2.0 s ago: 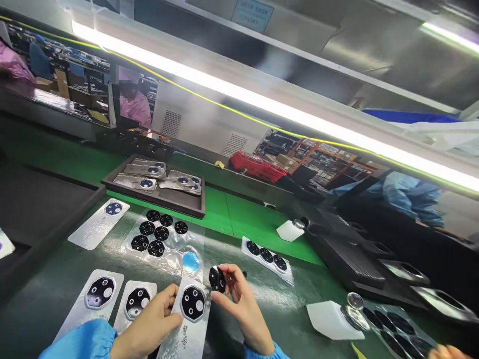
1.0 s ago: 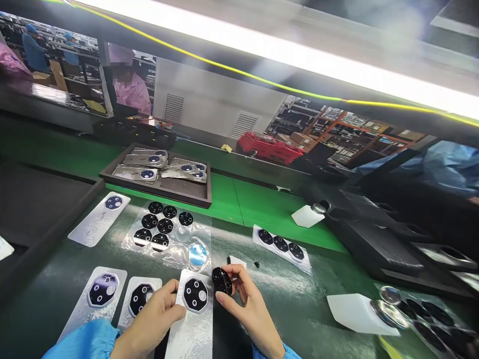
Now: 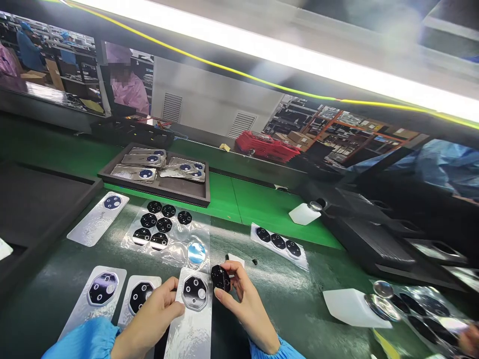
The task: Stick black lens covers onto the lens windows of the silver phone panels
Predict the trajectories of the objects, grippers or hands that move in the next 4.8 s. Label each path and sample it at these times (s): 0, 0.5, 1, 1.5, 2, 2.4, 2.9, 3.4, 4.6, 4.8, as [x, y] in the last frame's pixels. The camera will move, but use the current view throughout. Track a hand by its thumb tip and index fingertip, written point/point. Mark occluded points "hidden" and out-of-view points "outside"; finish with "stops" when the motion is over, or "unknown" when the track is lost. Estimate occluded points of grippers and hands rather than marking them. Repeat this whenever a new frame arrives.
silver phone back panel: [191, 319] [192, 320] [191, 322] [191, 325] [192, 326] [192, 327] [192, 328] [191, 329] [184, 330] [184, 329]
black round lens cover: [220, 279] [221, 279] [198, 297] [198, 297] [199, 297] [198, 299] [199, 299] [198, 300] [193, 301] [192, 299]
right hand: [217, 287]/[221, 269] [218, 286]/[221, 268] [201, 313]/[201, 286] [201, 314]/[200, 287] [201, 314]/[201, 288] [202, 315]/[201, 290] [202, 314]/[201, 291] [198, 318]/[201, 291] [183, 316]/[197, 291] [183, 315]/[197, 284]

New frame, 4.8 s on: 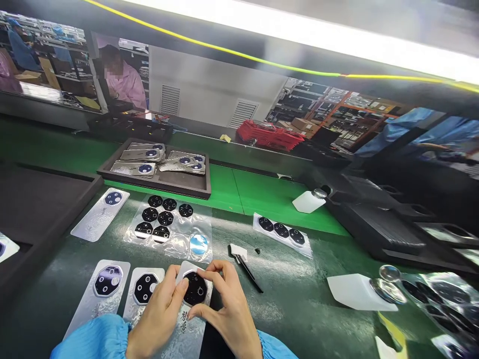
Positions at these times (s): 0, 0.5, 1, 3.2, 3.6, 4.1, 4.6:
silver phone back panel: [186, 317] [185, 308] [180, 306] outside outside stops
black round lens cover: [194, 288] [192, 280] [188, 280] outside outside stops
silver phone back panel: [141, 312] [141, 312] [141, 312] [141, 312] [141, 312] [143, 318] [138, 336]
left hand: [188, 277]/[191, 284] [190, 273]/[192, 273] [197, 289]/[194, 272] outside [103, 326]/[111, 294] [134, 327]/[138, 287] [116, 341]/[147, 287]
right hand: [185, 304]/[198, 275] [207, 275]/[200, 262] [206, 276]/[199, 264] unknown

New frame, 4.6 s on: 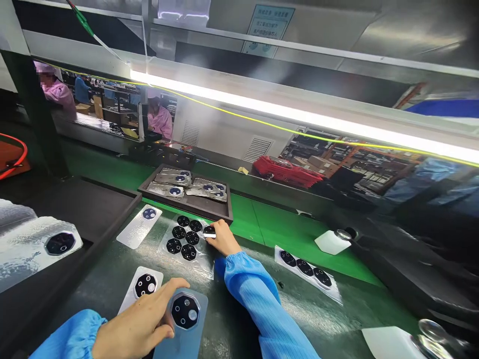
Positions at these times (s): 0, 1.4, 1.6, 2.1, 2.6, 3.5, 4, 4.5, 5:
silver phone back panel: [178, 336] [216, 322] [218, 323] [219, 322] [218, 321] [218, 323] stops
black round lens cover: [210, 232] [244, 288] [247, 289] [248, 286] [245, 288] [243, 287] [243, 288] [242, 288] [223, 306]
left hand: [164, 333]/[189, 290] [220, 311]/[222, 293] [220, 311]/[223, 293] [221, 308]/[224, 293] [223, 305]/[223, 291] [221, 297]/[222, 293] [220, 296]/[222, 290] [221, 298]/[222, 295] [218, 301]/[221, 296]
right hand: [206, 232]/[207, 225] [244, 294]/[245, 274] [245, 293]/[246, 276] [249, 288]/[247, 274] [246, 291]/[245, 275] [244, 291]/[244, 275] [244, 292]/[244, 276] [243, 292]/[243, 275] [228, 315]/[227, 287]

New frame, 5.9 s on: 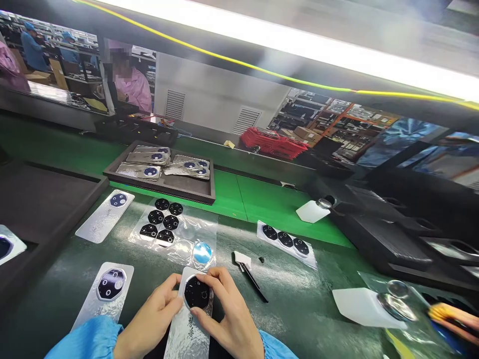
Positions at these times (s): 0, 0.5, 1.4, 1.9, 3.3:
silver phone back panel: [190, 320] [191, 321] [180, 323] stops
black round lens cover: [197, 292] [197, 292] [189, 292] stops
left hand: [191, 294]/[196, 288] [191, 292]/[197, 288] [184, 280]/[184, 293] [184, 276]/[180, 293] [192, 300]/[192, 284]
right hand: [198, 306]/[195, 280] [197, 305]/[196, 279] [189, 308]/[190, 277] [206, 284]/[203, 270] [196, 300]/[195, 282]

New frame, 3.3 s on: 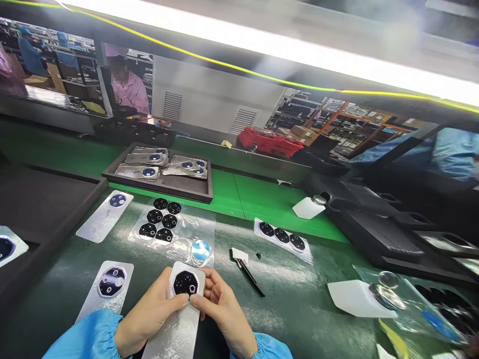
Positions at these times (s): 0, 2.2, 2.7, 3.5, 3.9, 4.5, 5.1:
silver phone back panel: [177, 315] outside outside stops
black round lens cover: [186, 284] outside [2, 252] stops
silver phone back panel: [103, 301] [103, 301] [104, 315] [107, 315] [145, 315] [186, 301] [184, 300]
black round lens cover: [164, 235] [164, 235] [165, 237] [163, 237] [164, 236] [217, 257] [214, 265]
left hand: [191, 295]/[190, 280] outside [97, 316]/[113, 270] [89, 316]/[98, 264] [136, 323]/[145, 279] [178, 301]/[190, 275] [181, 289]/[190, 269]
right hand: [194, 293]/[193, 278] [194, 283]/[187, 282] [160, 249]/[165, 233] [162, 249]/[156, 231] [161, 246]/[158, 230] [215, 262]/[217, 250] [212, 269]/[213, 254]

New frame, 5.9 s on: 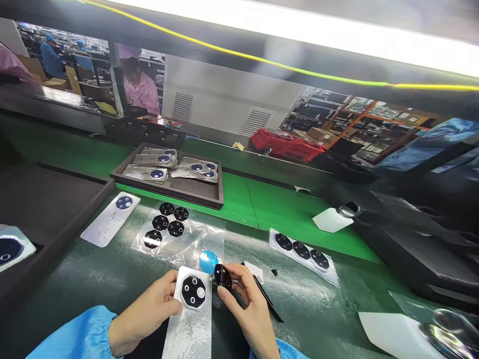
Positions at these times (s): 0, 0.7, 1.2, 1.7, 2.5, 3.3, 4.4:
silver phone back panel: [189, 318] [189, 322] [190, 327] [190, 329] [192, 329] [193, 329] [185, 333]
black round lens cover: [223, 278] [222, 279] [199, 303] [199, 303] [200, 302] [200, 302] [195, 305]
left hand: [186, 309]/[198, 285] [188, 311]/[200, 287] [189, 316]/[202, 299] [192, 312]/[203, 297] [193, 312]/[204, 295] [193, 309]/[205, 293] [189, 296]/[193, 299]
right hand: [221, 285]/[223, 267] [221, 285]/[223, 268] [199, 318]/[200, 289] [201, 314]/[200, 289] [202, 315]/[201, 289] [200, 315]/[200, 288] [184, 317]/[194, 292]

